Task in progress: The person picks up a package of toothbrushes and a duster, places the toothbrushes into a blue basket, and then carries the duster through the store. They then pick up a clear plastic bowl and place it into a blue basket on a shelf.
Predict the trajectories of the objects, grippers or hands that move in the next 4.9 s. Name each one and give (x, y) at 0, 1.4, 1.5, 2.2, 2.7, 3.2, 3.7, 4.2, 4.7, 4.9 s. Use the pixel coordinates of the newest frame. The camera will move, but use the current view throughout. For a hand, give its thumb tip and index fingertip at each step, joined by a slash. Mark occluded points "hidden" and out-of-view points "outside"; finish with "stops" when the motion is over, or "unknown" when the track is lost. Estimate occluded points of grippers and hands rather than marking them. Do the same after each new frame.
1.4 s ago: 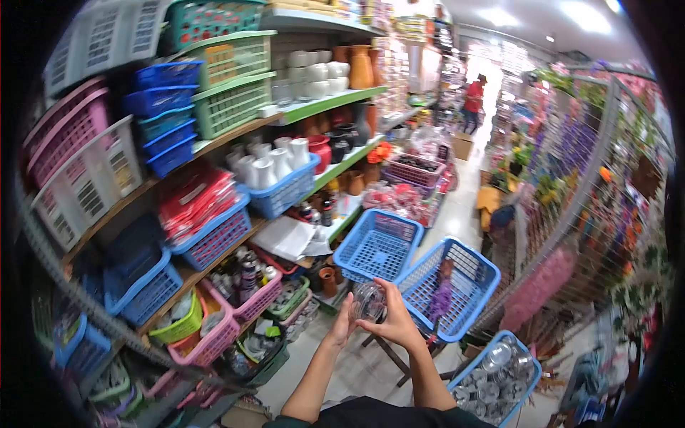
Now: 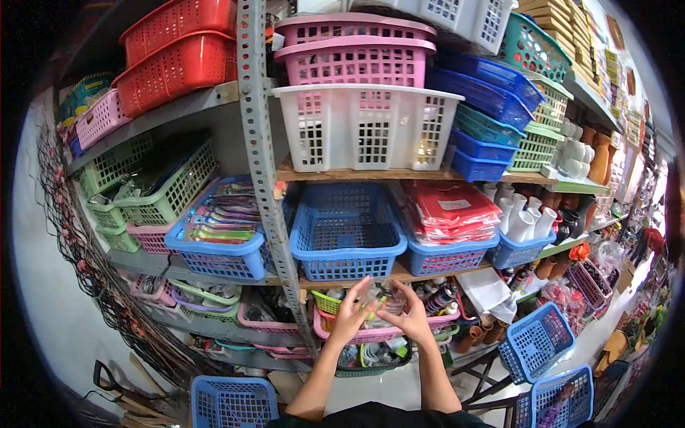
clear round plastic bowl: (380, 302) (353, 236) (348, 231) (368, 257) (389, 264) (360, 265) (352, 266) (355, 257) stops
blue plastic lattice basket: (347, 230) (348, 229) (350, 229) (355, 244) (355, 252) stops
left hand: (376, 302)/(368, 278) (345, 263)/(330, 252) (345, 260)/(329, 251) (357, 296)/(339, 285) (364, 310)/(344, 304) (359, 317)/(338, 310) (360, 315)/(338, 309) (361, 299)/(339, 291) (385, 289)/(373, 264) (427, 307)/(427, 287)
right hand: (377, 314)/(393, 283) (345, 254)/(367, 221) (344, 250)/(363, 214) (358, 275)/(387, 241) (377, 276)/(406, 253) (371, 280)/(360, 246) (368, 285)/(344, 257) (371, 298)/(371, 283) (397, 288)/(398, 267) (428, 309)/(432, 287)

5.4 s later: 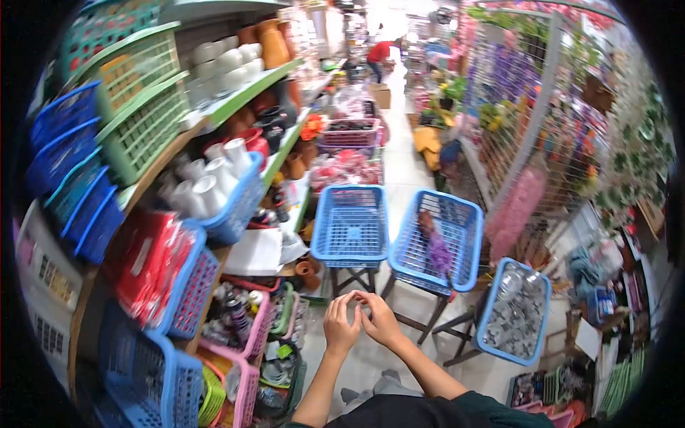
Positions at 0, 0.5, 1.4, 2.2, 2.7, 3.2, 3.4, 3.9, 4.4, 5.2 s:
clear round plastic bowl: hidden (536, 305) (524, 311) (536, 301) (512, 263) (435, 272) (426, 270) (369, 261) (256, 316) (204, 377)
purple and brown duster: (438, 248) (438, 248) (438, 248) (438, 248) (438, 248) (437, 249) (435, 246) (411, 213) (328, 273) (261, 295)
left hand: (358, 307)/(353, 294) (461, 292)/(465, 276) (510, 323)/(517, 311) (518, 322)/(527, 292) (507, 284)/(492, 254) (441, 287)/(409, 267) (433, 286)/(401, 264) (383, 277)/(343, 257) (284, 313)/(234, 305) (234, 362)/(187, 375)
right hand: (360, 312)/(357, 292) (465, 293)/(470, 277) (512, 323)/(526, 316) (522, 310)/(544, 304) (516, 273)/(519, 264) (436, 279)/(445, 263) (439, 274)/(445, 258) (430, 266)/(435, 253) (380, 265)/(387, 263) (295, 244)/(300, 237)

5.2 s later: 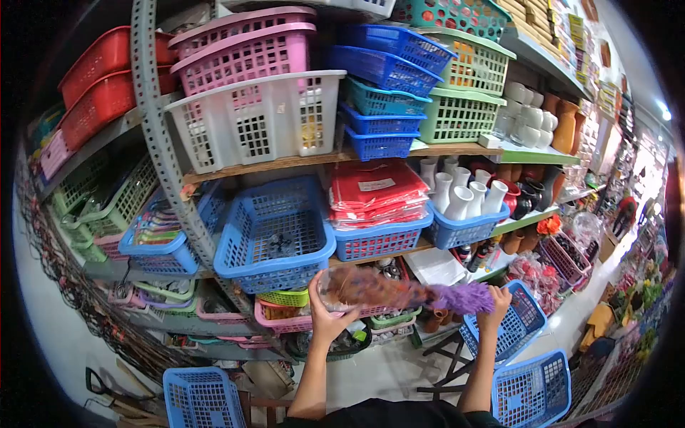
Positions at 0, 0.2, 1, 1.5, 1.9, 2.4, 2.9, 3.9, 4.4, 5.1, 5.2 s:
clear round plastic bowl: (339, 290) (332, 291) (293, 301) (288, 300) (282, 300) (274, 301) (267, 301) (260, 307) (251, 303) (254, 302) hidden
purple and brown duster: (417, 295) (400, 302) (387, 285) (362, 296) (350, 300) (341, 299) (340, 285) (339, 290) (337, 292) (341, 288) (332, 309)
left hand: (360, 306)/(323, 274) (350, 308)/(308, 278) (318, 314)/(271, 284) (312, 316)/(275, 287) (261, 313)/(269, 285) (251, 311)/(264, 286) (245, 311)/(263, 287) (226, 315)/(257, 293) (225, 322)/(258, 287) (237, 318)/(263, 291) (244, 315)/(265, 288)
right hand: (479, 294)/(485, 294) (459, 293)/(466, 292) (446, 289)/(452, 288) (422, 292)/(429, 292) (413, 301)/(413, 295) (402, 307)/(403, 304) (402, 307)/(404, 307) (396, 313)/(396, 311) (390, 316)/(390, 314) (386, 317)/(384, 317) (376, 322)/(374, 321)

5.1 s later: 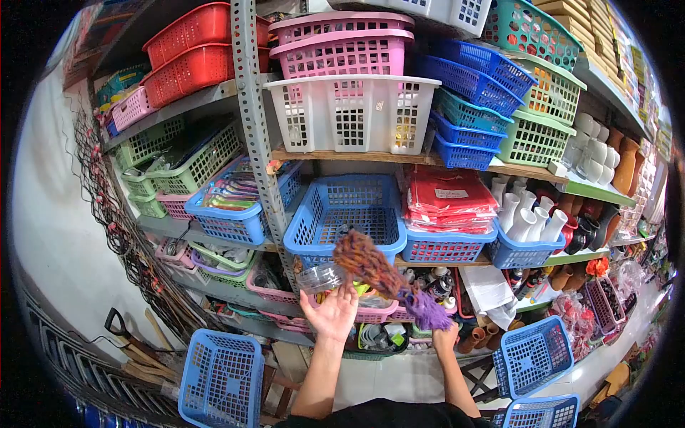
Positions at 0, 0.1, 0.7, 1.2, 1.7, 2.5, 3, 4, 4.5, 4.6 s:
clear round plastic bowl: (320, 279) hidden hidden hidden (313, 287) (340, 291) (340, 281) (371, 281) (373, 280) (375, 276)
purple and brown duster: (398, 287) (386, 304) (383, 304) (386, 299) (396, 313) (409, 295) (424, 307) (438, 198) stops
left hand: (300, 291)/(332, 271) (308, 289)/(333, 268) (316, 289)/(334, 273) (320, 298)/(326, 278) (286, 294)/(313, 274) (315, 290)/(339, 274) (313, 280)/(338, 266) (339, 276)/(372, 268) (348, 278)/(367, 268) (361, 284)/(361, 267)
right hand: (434, 321)/(432, 321) (425, 324)/(423, 322) (435, 319)/(435, 317) (440, 307)/(441, 301) (457, 311)/(460, 310) (473, 302)/(479, 298) (474, 317)/(482, 313) (436, 215)/(432, 219) (403, 265)/(398, 256) (388, 271)/(386, 253)

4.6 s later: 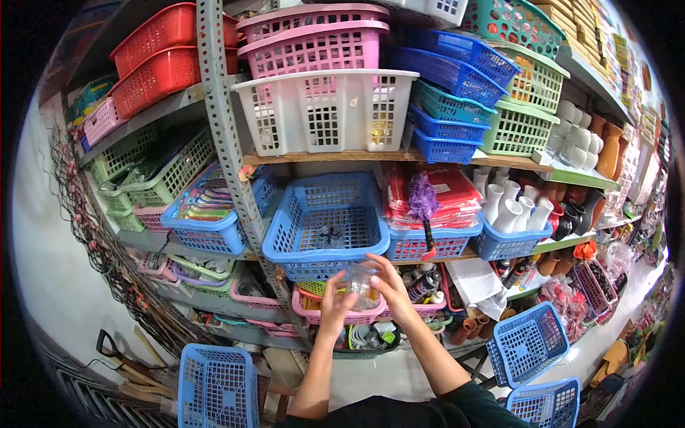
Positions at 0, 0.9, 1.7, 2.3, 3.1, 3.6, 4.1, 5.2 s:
clear round plastic bowl: (360, 285) (331, 226) (331, 269) (297, 253) (306, 243) stops
purple and brown duster: (423, 197) (423, 197) (423, 197) (423, 197) (423, 197) (423, 197) (423, 197) (476, 315)
blue plastic lattice basket: (327, 225) (321, 224) (322, 238) (322, 239) (319, 238) (321, 228) (323, 220) (334, 225)
left hand: (345, 291)/(344, 272) (314, 265)/(293, 227) (302, 304)/(303, 296) (299, 305)/(303, 295) (300, 304)/(300, 293) (301, 277)/(295, 265) (333, 271)/(326, 250) (445, 321)/(447, 315)
right hand: (373, 276)/(370, 257) (317, 242)/(347, 209) (326, 286)/(340, 248) (298, 270)/(298, 236) (306, 259)/(305, 239) (334, 274)/(339, 262) (400, 245)/(403, 237) (468, 380)/(474, 381)

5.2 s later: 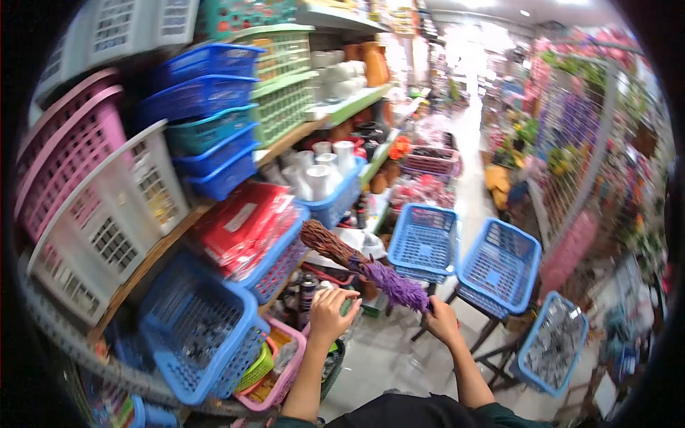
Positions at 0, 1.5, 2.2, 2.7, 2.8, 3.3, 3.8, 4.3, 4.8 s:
clear round plastic bowl: hidden (541, 341) (570, 309) (580, 307) (585, 307) (585, 305) (584, 312) stops
purple and brown duster: (370, 271) (563, 376) (583, 359) (604, 340) (597, 348) (610, 344) (599, 355) (607, 352) (596, 357)
left hand: (359, 301)/(354, 296) (540, 351)/(546, 329) (566, 299)/(573, 303) (577, 290)/(581, 291) (576, 288)/(585, 286) (581, 288)/(585, 293) (579, 296)/(589, 300) stops
right hand: (424, 309)/(428, 304) (553, 420)/(558, 417) (582, 403)/(586, 402) (613, 381)/(613, 388) (612, 382)/(612, 387) unknown

